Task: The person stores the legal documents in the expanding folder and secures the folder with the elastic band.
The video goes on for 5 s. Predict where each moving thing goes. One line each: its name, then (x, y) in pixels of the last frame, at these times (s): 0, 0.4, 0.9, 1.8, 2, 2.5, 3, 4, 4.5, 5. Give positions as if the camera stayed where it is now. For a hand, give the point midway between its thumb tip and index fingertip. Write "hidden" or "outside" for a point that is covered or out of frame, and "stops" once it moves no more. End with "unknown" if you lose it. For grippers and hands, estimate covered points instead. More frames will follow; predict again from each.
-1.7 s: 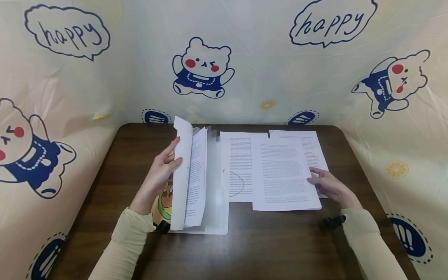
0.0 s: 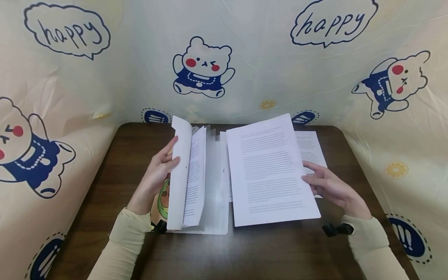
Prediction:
printed white paper document: (268, 170) (258, 177) (247, 177) (232, 171) (230, 170) (222, 176) (220, 181) (218, 184) (217, 185) (214, 185)
right hand: (292, 172) (283, 175) (270, 173) (258, 168) (258, 168) (247, 174) (235, 179) (223, 183) (218, 184) (212, 185)

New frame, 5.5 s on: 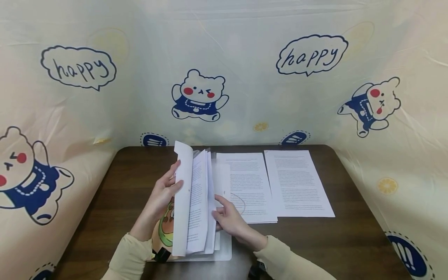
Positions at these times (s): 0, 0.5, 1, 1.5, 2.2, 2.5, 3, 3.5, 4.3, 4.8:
right hand: (206, 204) (205, 205) (211, 204) (237, 197) (286, 179) (298, 179) (309, 182) (311, 186) (313, 189) (315, 188)

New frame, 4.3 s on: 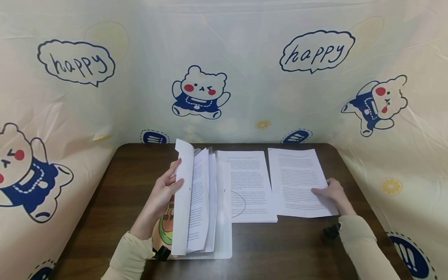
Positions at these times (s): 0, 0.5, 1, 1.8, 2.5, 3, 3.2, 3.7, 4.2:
printed white paper document: (299, 181) (296, 182) (298, 182) (299, 176) (282, 185) (268, 195) (263, 197) (249, 204) (236, 202)
right hand: (314, 189) (317, 187) (319, 188) (321, 180) (306, 188) (293, 193) (288, 194) (272, 196) (258, 195)

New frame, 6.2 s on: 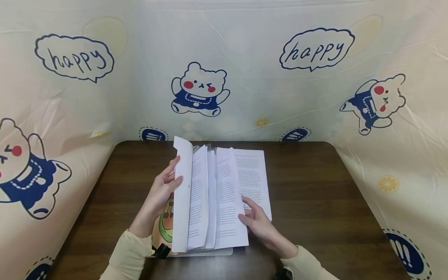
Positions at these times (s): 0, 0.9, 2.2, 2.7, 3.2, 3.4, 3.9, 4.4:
printed white paper document: (225, 199) (220, 200) stops
right hand: (231, 206) (215, 207) (208, 213) (217, 209) (247, 192) (262, 185) (265, 185) (255, 187)

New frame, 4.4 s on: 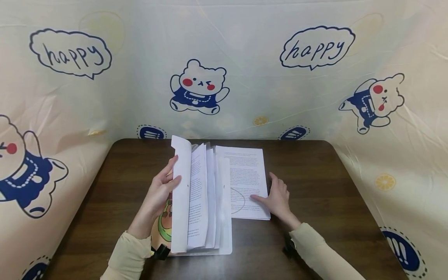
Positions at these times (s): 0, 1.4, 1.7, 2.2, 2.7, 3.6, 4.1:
printed white paper document: (242, 181) (258, 186) (258, 187) (254, 188) (258, 187) (278, 179) (275, 183)
right hand: (254, 185) (277, 197) (276, 200) (274, 202) (281, 198) (302, 196) (301, 200)

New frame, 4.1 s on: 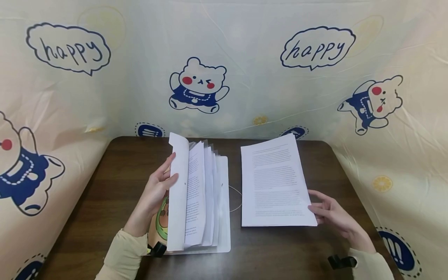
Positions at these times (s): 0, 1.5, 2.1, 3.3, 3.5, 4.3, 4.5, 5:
printed white paper document: (274, 183) (259, 196) (254, 194) (259, 196) (260, 194) (256, 200) (256, 196) (261, 198)
right hand: (299, 200) (285, 207) (281, 205) (285, 206) (286, 205) (283, 207) (284, 205) (289, 207)

